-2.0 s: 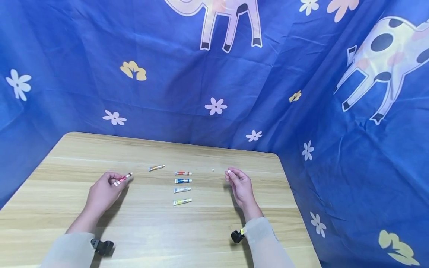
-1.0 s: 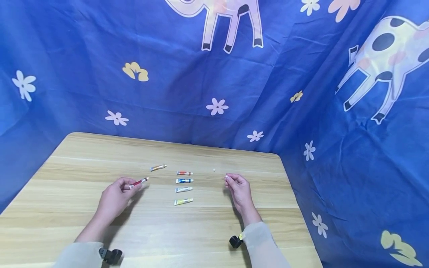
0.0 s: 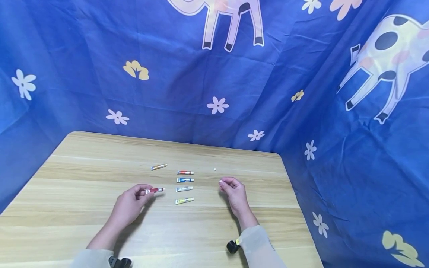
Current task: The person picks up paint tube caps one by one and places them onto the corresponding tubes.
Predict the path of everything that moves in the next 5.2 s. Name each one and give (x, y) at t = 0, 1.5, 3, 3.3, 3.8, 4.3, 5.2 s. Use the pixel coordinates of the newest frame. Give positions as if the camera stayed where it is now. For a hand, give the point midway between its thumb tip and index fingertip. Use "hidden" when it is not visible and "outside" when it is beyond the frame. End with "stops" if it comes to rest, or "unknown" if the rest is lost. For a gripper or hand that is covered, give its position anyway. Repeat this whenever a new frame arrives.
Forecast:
crimson paint tube: (154, 191) (172, 194) (182, 197) (181, 199) stops
small white tube cap: (221, 182) (206, 189) (193, 196) (192, 198) stops
left hand: (141, 192) (159, 197) (168, 200) (168, 201) (167, 201) stops
right hand: (209, 183) (194, 190) (181, 197) (180, 199) (178, 202) (177, 204) (180, 201)

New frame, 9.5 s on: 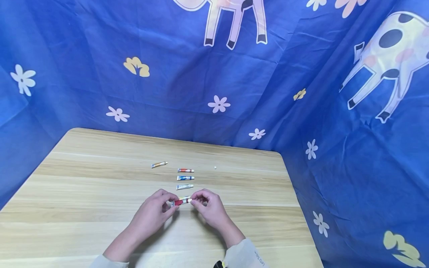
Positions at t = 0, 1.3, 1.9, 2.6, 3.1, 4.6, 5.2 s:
crimson paint tube: (179, 203) (182, 215) stops
small white tube cap: (190, 200) (192, 215) stops
left hand: (166, 206) (168, 218) (168, 219) (169, 218) (169, 218) (146, 172) (149, 166)
right hand: (178, 202) (205, 179) (207, 173) (205, 169) stops

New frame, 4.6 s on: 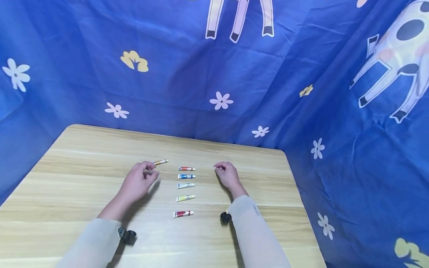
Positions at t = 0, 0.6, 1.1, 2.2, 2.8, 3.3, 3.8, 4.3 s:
orange-yellow paint tube: (160, 162) (161, 162) (162, 163) (162, 164) (162, 168) (162, 183) (153, 184) (152, 186)
small white tube cap: (215, 167) (215, 168) (217, 168) (220, 167) (223, 165) (224, 165) (230, 164) (229, 168)
left hand: (144, 170) (148, 163) (147, 164) (146, 165) (147, 171) (148, 186) (140, 187) (140, 188)
right hand: (203, 168) (203, 168) (205, 168) (208, 166) (211, 164) (213, 164) (218, 163) (217, 167)

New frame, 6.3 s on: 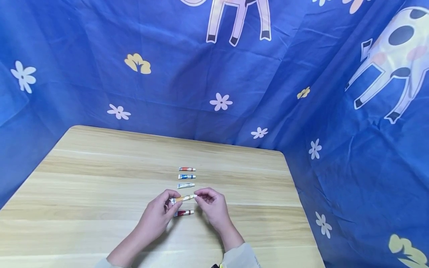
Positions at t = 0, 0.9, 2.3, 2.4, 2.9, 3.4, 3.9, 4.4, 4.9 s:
small white tube cap: (195, 196) (191, 196) (192, 196) (192, 197) (193, 197) (193, 198) (193, 202) (193, 204) (192, 206)
right hand: (183, 197) (179, 198) (182, 197) (182, 198) (181, 198) (181, 200) (181, 203) stops

